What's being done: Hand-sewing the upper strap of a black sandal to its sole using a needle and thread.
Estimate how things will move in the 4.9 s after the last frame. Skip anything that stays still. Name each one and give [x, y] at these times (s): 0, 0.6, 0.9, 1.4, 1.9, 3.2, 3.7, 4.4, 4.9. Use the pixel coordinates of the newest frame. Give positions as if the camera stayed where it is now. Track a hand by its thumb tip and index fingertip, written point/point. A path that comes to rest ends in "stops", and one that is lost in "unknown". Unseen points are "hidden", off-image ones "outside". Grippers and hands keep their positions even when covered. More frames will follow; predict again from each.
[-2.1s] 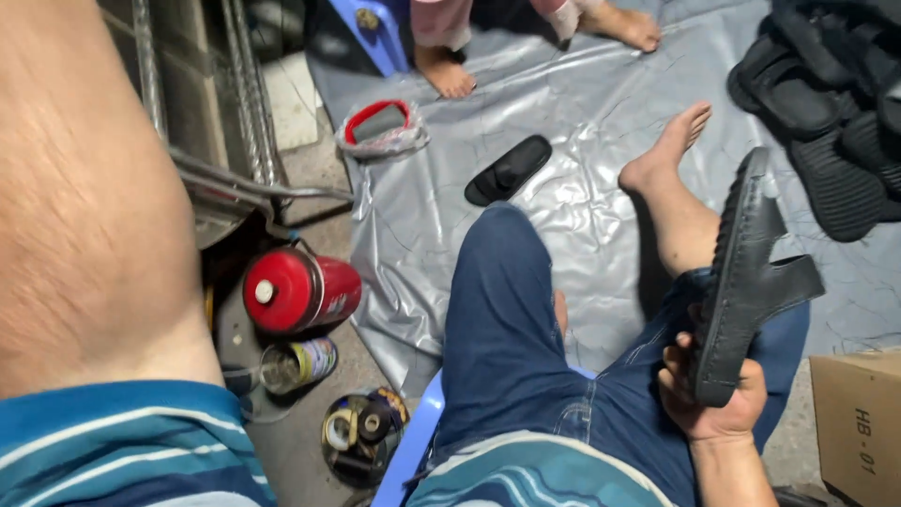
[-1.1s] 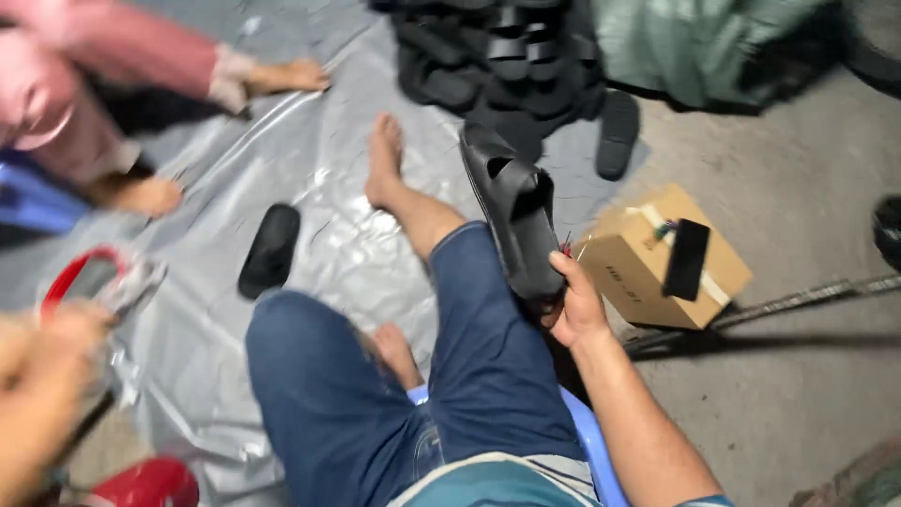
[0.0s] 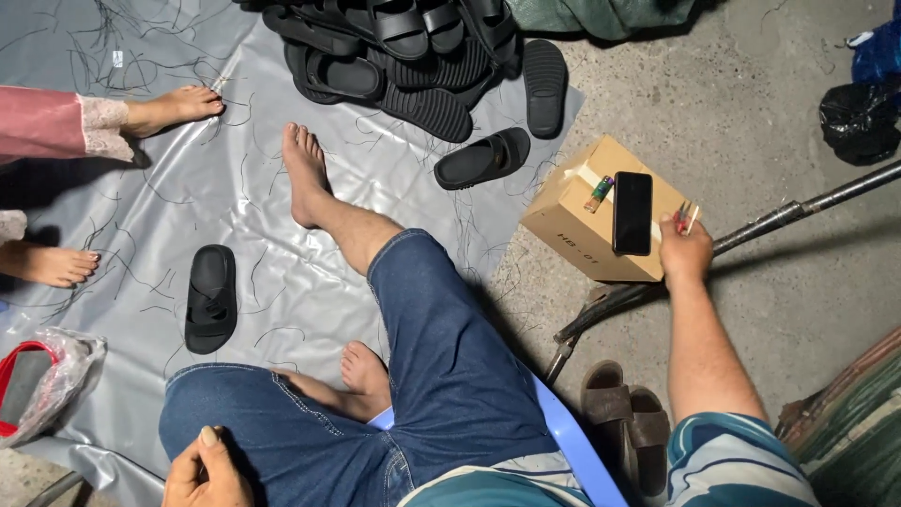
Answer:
black slide sandal: [211, 297] [211, 297] [211, 297] [211, 297] [211, 297] hidden hidden [330, 435] [334, 440]
red thread snips: [686, 220] [660, 249] stops
sewing awl needle with wooden handle: hidden hidden [373, 380] [367, 347] [441, 252] hidden hidden hidden hidden
left hand: [210, 431]/[214, 433] [303, 416]/[295, 363] [254, 443]/[268, 365] [215, 444]/[219, 392] [173, 353]/[190, 354] unknown
right hand: [664, 218]/[669, 221] [499, 286]/[485, 266] [345, 405]/[315, 370] [340, 358]/[343, 360] [419, 244]/[422, 243] [611, 212]/[659, 196] [619, 217]/[662, 205] [393, 427]/[372, 347] [295, 455]/[280, 401]

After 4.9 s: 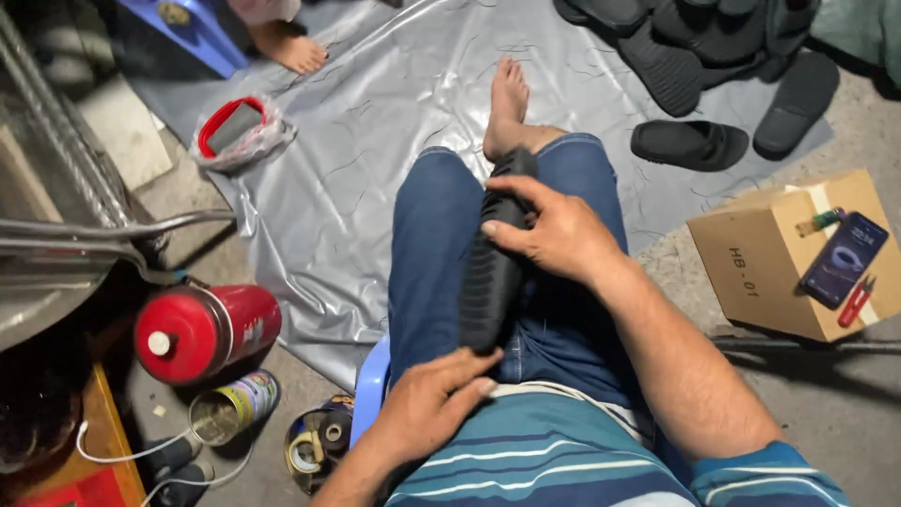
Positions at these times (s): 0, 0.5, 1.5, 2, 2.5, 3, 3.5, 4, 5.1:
black slide sandal: [496, 253] [500, 231] [501, 226] [503, 226] [502, 226] [500, 222] [499, 223] [507, 246] [507, 246]
sewing awl needle with wooden handle: hidden hidden [540, 310] [541, 308] [539, 308] [550, 304] [556, 308] [567, 318] [537, 311]
left hand: [488, 385]/[500, 355] [508, 328]/[492, 287] [513, 330]/[503, 283] [515, 329]/[506, 284] [517, 330]/[507, 284] [532, 320]/[519, 268] [532, 319]/[517, 265] [505, 457]/[473, 439] [444, 305]/[440, 285]
right hand: [488, 230]/[488, 189] [475, 226]/[472, 185] [582, 327]/[539, 308] [576, 323]/[537, 307] [579, 323]/[536, 308] [576, 328]/[552, 306] [553, 312]/[553, 302] [496, 378]/[459, 337] [542, 339]/[530, 301]

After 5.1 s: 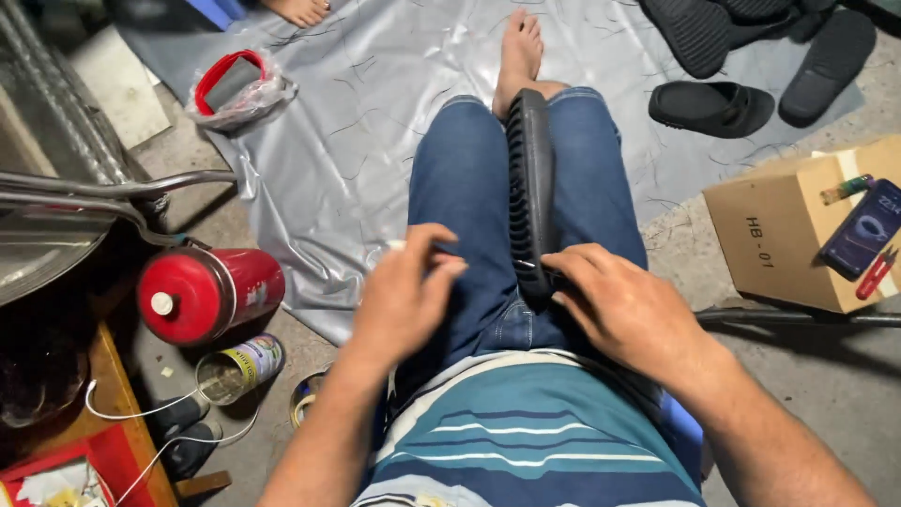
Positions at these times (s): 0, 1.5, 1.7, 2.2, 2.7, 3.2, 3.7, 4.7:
black slide sandal: [529, 194] [529, 194] [529, 194] [529, 194] [529, 194] [521, 198] [528, 192] [524, 169]
sewing awl needle with wooden handle: [552, 270] hidden hidden [520, 41] [531, 59] [544, 78] [550, 146] [558, 251]
left hand: [455, 263]/[451, 242] [124, 203]/[129, 185] [94, 183]/[103, 174] [125, 173]/[130, 173] [161, 210]/[161, 193] [511, 274]/[513, 223] [521, 291]/[520, 244] [539, 287]/[524, 216]

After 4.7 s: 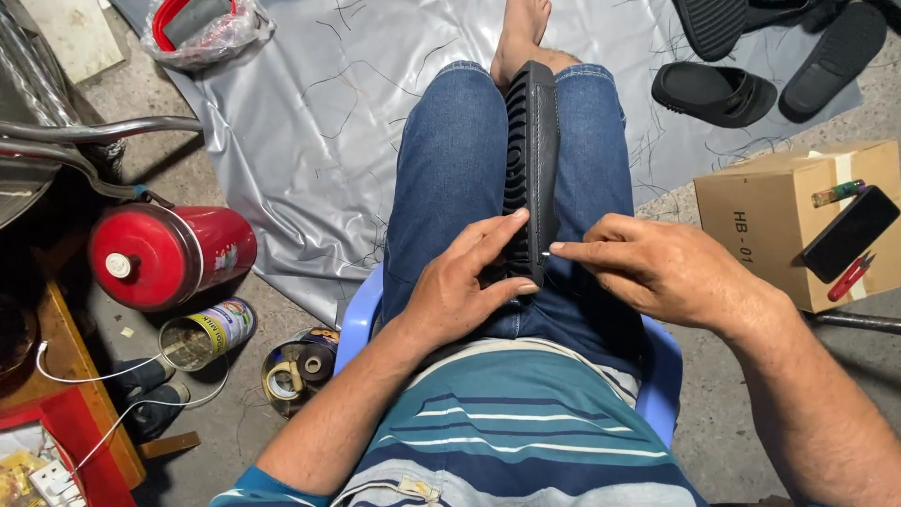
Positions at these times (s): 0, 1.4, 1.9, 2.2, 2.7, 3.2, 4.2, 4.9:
black slide sandal: [531, 172] [379, 59] [449, 87] [345, 46] outside [283, 55] stops
sewing awl needle with wooden handle: [553, 253] [617, 226] [605, 234] [602, 233] [634, 232] [624, 235] [624, 241] [574, 246]
left hand: [530, 290]/[522, 215] [365, 145]/[330, 94] [389, 153]/[384, 117] [308, 95]/[299, 71] [239, 32]/[236, 45] [375, 117]/[375, 95] [556, 429]/[681, 409] [535, 278]/[548, 189]
right hand: [598, 272]/[554, 250] [627, 214]/[611, 214] [615, 224]/[599, 223] [612, 223]/[596, 223] [644, 229]/[628, 228] [633, 224]/[617, 223] [609, 248]/[607, 223] [555, 244]/[562, 217]

